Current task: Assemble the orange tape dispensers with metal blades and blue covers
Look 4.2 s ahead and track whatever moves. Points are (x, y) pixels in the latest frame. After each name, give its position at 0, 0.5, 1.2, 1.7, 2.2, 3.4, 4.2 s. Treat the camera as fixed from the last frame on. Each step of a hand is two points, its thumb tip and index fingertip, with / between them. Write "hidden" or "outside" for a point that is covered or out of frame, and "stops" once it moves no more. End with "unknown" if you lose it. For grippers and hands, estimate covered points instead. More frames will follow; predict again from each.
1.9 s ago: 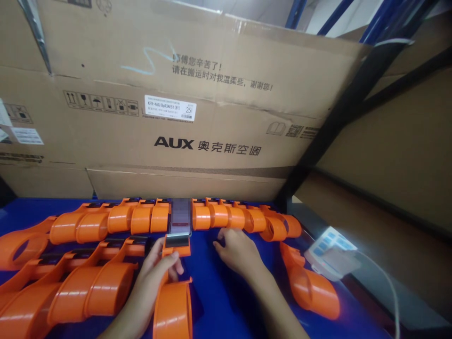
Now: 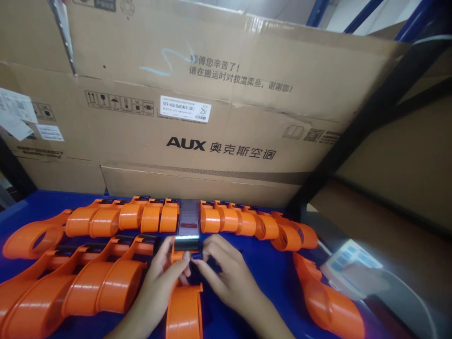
orange tape dispenser: (184, 292) (186, 305) (181, 300) (177, 297) (188, 301) (202, 274) (190, 247)
blue plastic cover: (198, 257) (208, 264) (183, 246) (171, 247) (182, 252) (182, 257) hidden
blue plastic cover: hidden hidden hidden hidden (201, 243) (206, 250) (202, 261)
left hand: (191, 248)/(187, 246) (200, 261)/(193, 231) (183, 243)/(198, 245) (171, 235)/(194, 242) (182, 244)/(194, 237) (180, 253)/(178, 229) (189, 254)/(180, 233)
right hand: (198, 257)/(206, 263) (211, 249)/(198, 234) (212, 235)/(203, 238) (204, 260)/(195, 251) (205, 243)/(204, 234) (206, 258)/(202, 232) (199, 276)/(200, 239)

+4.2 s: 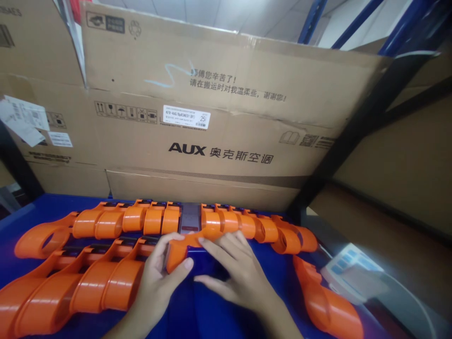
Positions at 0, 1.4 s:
orange tape dispenser: (191, 249) (209, 297)
left hand: (190, 255)/(182, 235) (190, 257)/(191, 248)

